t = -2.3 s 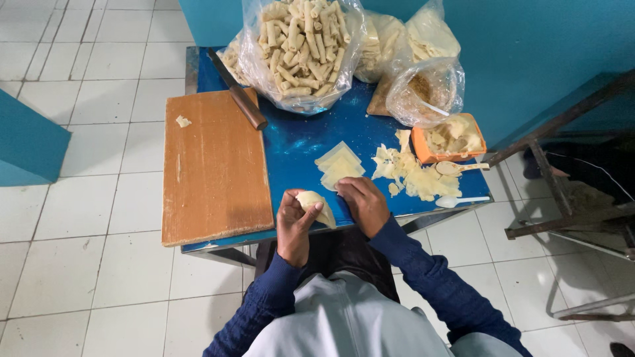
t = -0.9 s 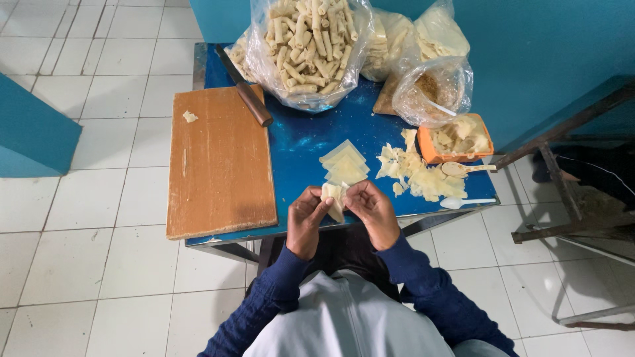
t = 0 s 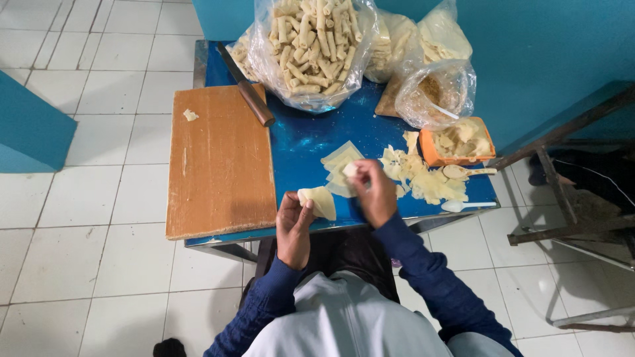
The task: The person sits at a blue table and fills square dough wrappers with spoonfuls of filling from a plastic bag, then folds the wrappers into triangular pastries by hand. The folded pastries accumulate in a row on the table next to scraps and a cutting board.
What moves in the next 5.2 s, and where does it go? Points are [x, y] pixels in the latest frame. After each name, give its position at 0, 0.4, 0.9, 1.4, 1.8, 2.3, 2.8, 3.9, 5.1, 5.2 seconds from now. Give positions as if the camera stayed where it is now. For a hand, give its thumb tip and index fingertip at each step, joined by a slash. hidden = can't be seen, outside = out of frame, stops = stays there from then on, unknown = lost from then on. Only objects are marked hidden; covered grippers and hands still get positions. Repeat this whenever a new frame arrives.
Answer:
square dough wrapper: [317, 201] [316, 205] [315, 207] [328, 208] [318, 209] [316, 209] [322, 202] [315, 215] [345, 208] [346, 208]
square dough wrapper: hidden hidden hidden [338, 201] [368, 178] [345, 193] [347, 190] [347, 190] hidden hidden
square dough wrapper: hidden hidden hidden hidden hidden hidden [328, 199] [372, 187] hidden hidden
left hand: [310, 201]/[307, 201] [309, 204]/[306, 202] [309, 205]/[305, 203] [329, 204]/[322, 205] [309, 202]/[303, 201] [307, 204]/[303, 201] [303, 203]/[315, 198] [303, 216]/[294, 208] [335, 207]/[330, 196] [335, 209]/[330, 196]
right hand: [351, 176]/[358, 163] [356, 189]/[357, 174] [359, 200]/[367, 191] [340, 209]/[341, 208] [370, 182]/[371, 178] [349, 206]/[346, 197] [320, 222]/[334, 197] [373, 187]/[372, 183] [355, 203]/[360, 199] [354, 204]/[359, 195]

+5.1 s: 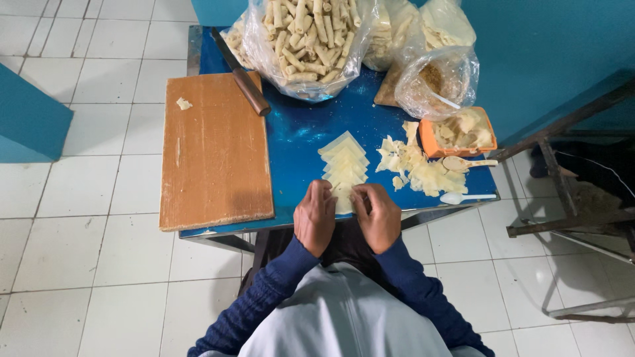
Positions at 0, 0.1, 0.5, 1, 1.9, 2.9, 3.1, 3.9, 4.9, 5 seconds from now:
left hand: [333, 198]/[328, 187] [333, 200]/[328, 187] [331, 202]/[332, 190] [333, 219]/[345, 199] [353, 226]/[348, 216] [348, 235]/[351, 200] stops
right hand: [353, 195]/[358, 190] [352, 196]/[357, 187] [349, 200]/[358, 184] [346, 193]/[352, 187] [350, 181]/[356, 181] [438, 159]/[429, 155] [489, 148]/[481, 134] [475, 164]/[488, 148] [456, 167]/[469, 150] [458, 165]/[469, 150]

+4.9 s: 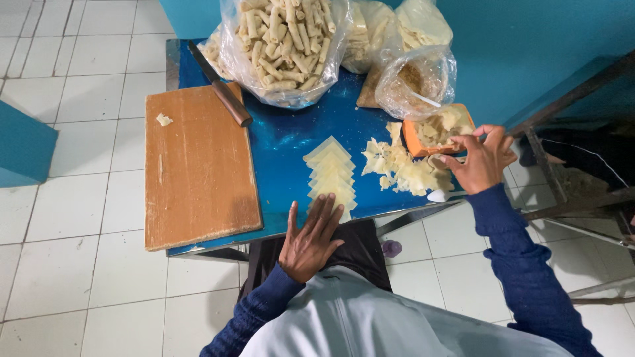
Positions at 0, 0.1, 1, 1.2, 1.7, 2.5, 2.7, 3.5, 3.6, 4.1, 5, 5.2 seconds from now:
left hand: [343, 241]/[341, 206] [343, 242]/[341, 205] [344, 242]/[342, 205] [343, 243]/[339, 204] [336, 234]/[326, 200] [340, 227]/[328, 210] [340, 227]/[328, 210] [337, 210]/[324, 175] [338, 211]/[325, 175] [339, 211]/[325, 181] stops
right hand: [444, 163]/[455, 145] [446, 161]/[456, 145] [435, 154]/[443, 142] [427, 162]/[423, 148] [368, 199]/[339, 188] [373, 195]/[339, 179] [373, 189]/[344, 172] [375, 179]/[346, 163] [375, 182]/[340, 171] [370, 171]/[333, 158] [369, 152]/[337, 138] [370, 159]/[332, 152]

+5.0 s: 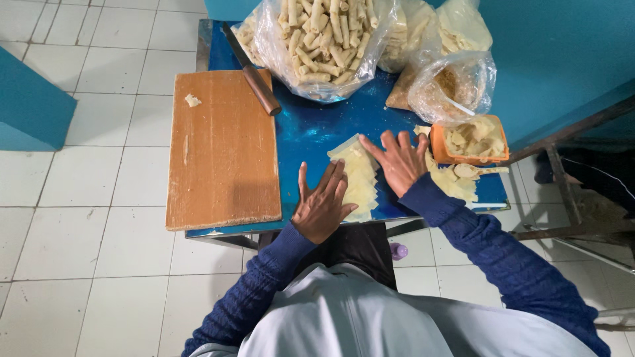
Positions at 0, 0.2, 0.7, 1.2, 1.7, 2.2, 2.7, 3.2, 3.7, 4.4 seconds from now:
left hand: [355, 207]/[343, 178] [355, 206]/[343, 179] [356, 205]/[342, 180] [357, 204]/[342, 178] [356, 202]/[341, 178] [351, 203]/[339, 172] [341, 198]/[338, 168] [344, 211]/[341, 186] [340, 211]/[339, 188] [337, 214]/[328, 208]
right hand: [389, 153]/[358, 136] [390, 160]/[353, 149] [384, 146]/[356, 133] [383, 145]/[362, 132] [409, 153]/[391, 145] [466, 190]/[455, 147] [426, 195]/[402, 168] [388, 173]/[366, 162] [410, 176]/[380, 164] [439, 107]/[461, 103]

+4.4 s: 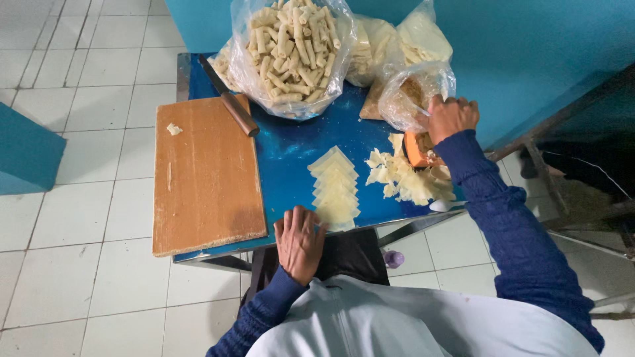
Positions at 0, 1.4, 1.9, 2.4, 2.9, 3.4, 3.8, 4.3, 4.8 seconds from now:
white plastic spoon: [421, 109] [410, 144] [353, 219] [351, 222] [429, 98] [419, 108] stops
left hand: [325, 226]/[316, 221] [322, 227]/[317, 213] [322, 223]/[315, 209] [325, 219]/[321, 211] [322, 217]/[320, 210] [319, 219]/[317, 211] [323, 219]/[319, 209] [336, 235]/[330, 211] [334, 221]/[334, 217]
right hand: [414, 115]/[434, 109] [434, 153]/[430, 147] [381, 228]/[376, 222] [383, 239]/[373, 226] [447, 114]/[447, 100] [355, 237]/[359, 221] [357, 230]/[357, 221] [348, 232]/[348, 220] [349, 219]/[349, 216]

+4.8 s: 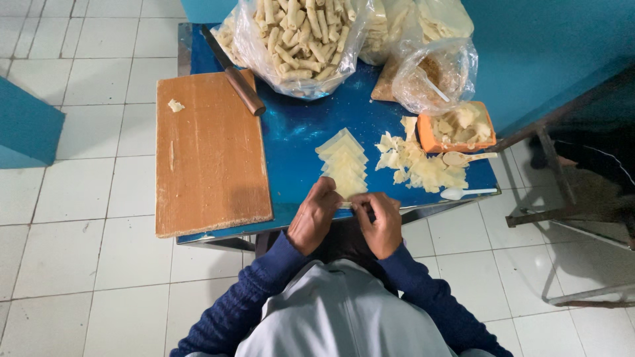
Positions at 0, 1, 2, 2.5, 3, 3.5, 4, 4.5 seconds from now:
square dough wrapper: [344, 203] [343, 200] [348, 190] [346, 177] [353, 23] hidden hidden hidden
left hand: [339, 205]/[339, 202] [339, 197]/[338, 194] [337, 205]/[339, 187] [348, 224]/[347, 197] [353, 227]/[358, 199] [350, 227]/[359, 199] [348, 228]/[356, 201] [340, 216]/[338, 196]
right hand: [355, 203]/[355, 201] [349, 203]/[348, 198] [361, 206]/[349, 187] [361, 180]/[348, 150] [362, 24]/outside [437, 64]/[435, 65] [435, 87]/[450, 83] [447, 72]/[443, 73]

